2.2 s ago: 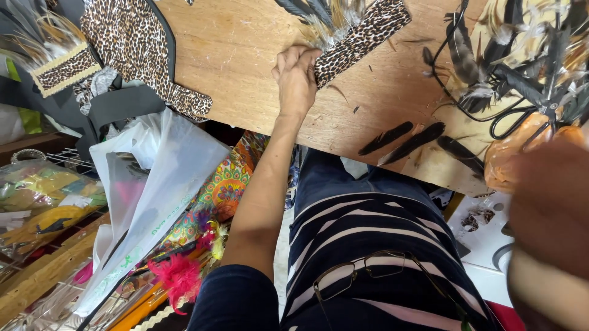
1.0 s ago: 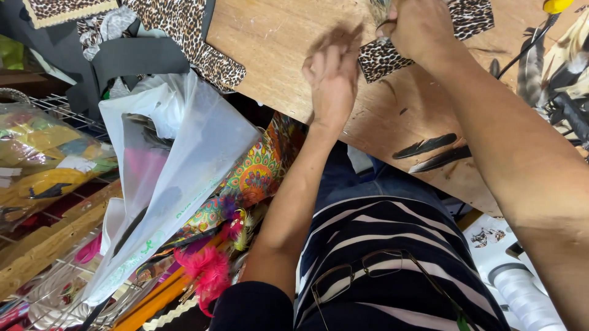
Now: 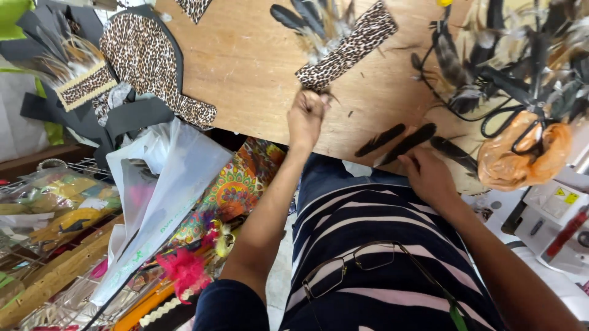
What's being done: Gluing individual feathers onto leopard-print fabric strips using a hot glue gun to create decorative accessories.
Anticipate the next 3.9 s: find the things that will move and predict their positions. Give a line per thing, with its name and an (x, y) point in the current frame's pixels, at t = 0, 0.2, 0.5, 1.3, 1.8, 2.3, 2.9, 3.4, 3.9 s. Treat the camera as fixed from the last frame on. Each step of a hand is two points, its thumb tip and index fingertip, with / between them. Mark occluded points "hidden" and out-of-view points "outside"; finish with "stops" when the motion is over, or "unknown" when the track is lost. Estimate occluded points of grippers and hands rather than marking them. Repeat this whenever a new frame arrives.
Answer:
small tan feather: (326, 96) (355, 116) (361, 122) (296, 52) (302, 45) (304, 44) (306, 44) hidden hidden
left hand: (324, 92)/(320, 103) (359, 116)/(351, 128) (373, 125)/(367, 140) (309, 58)/(309, 58) (316, 57)/(304, 61) (316, 53)/(312, 56) (313, 54)/(307, 51) (246, 53)/(257, 50) (281, 96)/(284, 100)
right hand: (401, 155)/(406, 161) (411, 148)/(414, 153) (399, 147)/(394, 124) (393, 143)/(395, 149) (397, 138)/(399, 143) (403, 136)/(404, 141) (407, 143)/(410, 149) (421, 143)/(416, 144) (463, 108)/(456, 111)

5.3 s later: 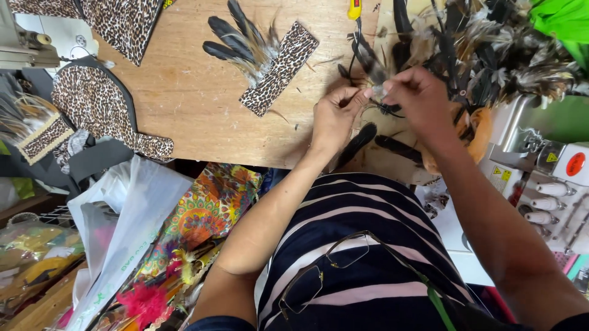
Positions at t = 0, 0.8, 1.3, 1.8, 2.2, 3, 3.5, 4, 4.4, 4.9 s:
yellow hot glue gun: (355, 8) hidden hidden hidden hidden (320, 40) (284, 68) (284, 72) (284, 72) (289, 72)
slim tan feather with white fluffy base: (377, 90) (324, 113) (320, 121) (327, 130) (284, 120) (237, 101) (240, 91) (242, 90) (249, 87) (258, 82)
left hand: (374, 92)/(371, 96) (331, 115)/(332, 114) (318, 116)/(326, 116) (327, 132)/(328, 126) (288, 124)/(286, 122) (243, 103)/(245, 107) (247, 93)/(246, 95) (247, 92)/(248, 93) (252, 88)/(252, 89) (259, 86)/(258, 85)
right hand: (384, 85)/(389, 84) (337, 125)/(335, 127) (335, 130)/(334, 130) (334, 128)/(334, 138) (353, 32)/(355, 41) (303, 64)/(300, 50) (271, 88)/(273, 92) (271, 90)/(275, 90) stops

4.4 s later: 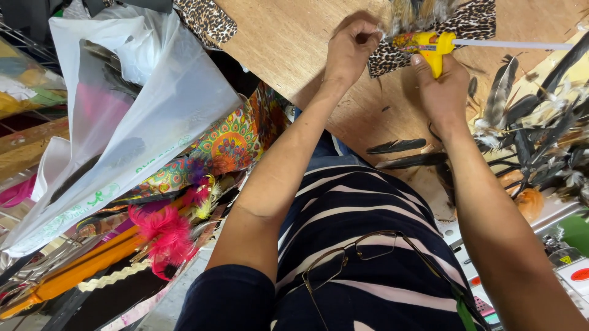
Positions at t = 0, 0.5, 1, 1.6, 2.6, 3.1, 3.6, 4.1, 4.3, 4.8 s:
yellow hot glue gun: (430, 45) (443, 51) (491, 66) outside (535, 121) (443, 48) (433, 45) (441, 54) (434, 51) (440, 51)
thin curved tan feather: hidden hidden hidden hidden (445, 91) (375, 37) (390, 31) stops
left hand: (380, 36)/(379, 37) (383, 37)/(383, 36) (384, 33)/(383, 26) (494, 105)/(479, 110) (446, 106)/(448, 100) (372, 44)/(361, 55) (388, 33)/(390, 31) (391, 35)/(391, 33) stops
right hand: (414, 58)/(415, 68) (425, 63)/(424, 66) (474, 76)/(472, 90) outside (524, 128)/(501, 131) (428, 59)/(433, 84) (419, 55)/(430, 77) (425, 63)/(429, 83) (419, 62)/(425, 81) (423, 60)/(426, 73)

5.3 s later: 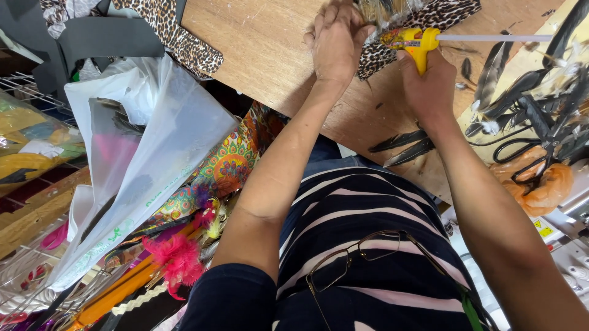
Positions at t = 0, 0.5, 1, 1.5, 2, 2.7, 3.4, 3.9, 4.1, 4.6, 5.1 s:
yellow hot glue gun: (414, 41) (435, 40) outside outside (522, 178) (513, 180) (476, 95) (450, 83) stops
tuft of brown and grey feathers: hidden hidden hidden hidden hidden outside (398, 132) (415, 124) (405, 119) (383, 118) (383, 118)
golden feathers with white base: hidden hidden hidden hidden hidden hidden hidden hidden hidden (407, 82) (395, 77)
left hand: (373, 30)/(357, 23) (378, 33)/(358, 14) outside (484, 59)/(479, 64) outside outside (395, 124)/(396, 116) (405, 113)/(402, 104) (397, 113)/(393, 106) (397, 101)/(389, 106) (391, 90)/(385, 88)
right hand: (400, 53)/(410, 69) (421, 52)/(421, 67) outside/(581, 63) outside (513, 182)/(493, 206) (509, 185)/(493, 186) (475, 96)/(464, 115) (420, 118)/(426, 104) (416, 113)/(413, 115) (455, 103)/(446, 110) (434, 111)/(438, 103)

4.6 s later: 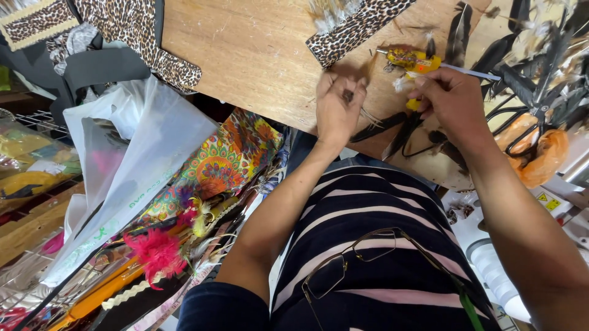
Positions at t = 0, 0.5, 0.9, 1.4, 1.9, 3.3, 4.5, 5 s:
yellow hot glue gun: (417, 63) (417, 63) (417, 63) (417, 63) (417, 63) (417, 63) (411, 73) (382, 50)
golden feathers with white base: (370, 66) (364, 65) (353, 72) (336, 79) (325, 74) (361, 85) (307, 48) (298, 38)
left hand: (363, 86)/(358, 92) (361, 78)/(357, 78) (352, 81)/(349, 79) (340, 85)/(346, 91) (343, 82)/(337, 80) (372, 89)/(364, 88) (314, 54)/(309, 49) (306, 44)/(306, 44)
right hand: (417, 79)/(411, 88) (401, 91)/(404, 82) (373, 105)/(369, 85) (362, 87)/(361, 84) (371, 92)/(373, 85) (369, 97)/(371, 103) (407, 100)/(415, 94) (371, 68)/(364, 70)

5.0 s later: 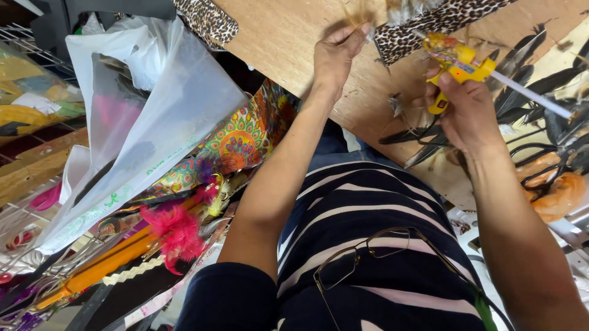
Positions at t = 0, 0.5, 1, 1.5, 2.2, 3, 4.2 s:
yellow hot glue gun: (459, 61) (440, 37) (437, 35) (443, 41) (433, 39) (494, 53) (533, 96)
golden feathers with white base: (361, 20) (374, 6) (383, 8) (391, 10) (387, 12) hidden hidden
left hand: (368, 30)/(366, 29) (382, 16)/(382, 12) (388, 17)/(385, 12) (392, 18)/(390, 11) (390, 17)/(386, 15) (373, 8)/outside (405, 94)/(404, 89)
right hand: (443, 77)/(432, 76) (432, 39)/(420, 67) (427, 39)/(422, 70) (431, 45)/(427, 73) (424, 43)/(417, 66) (487, 57)/(469, 88) (531, 100)/(494, 116)

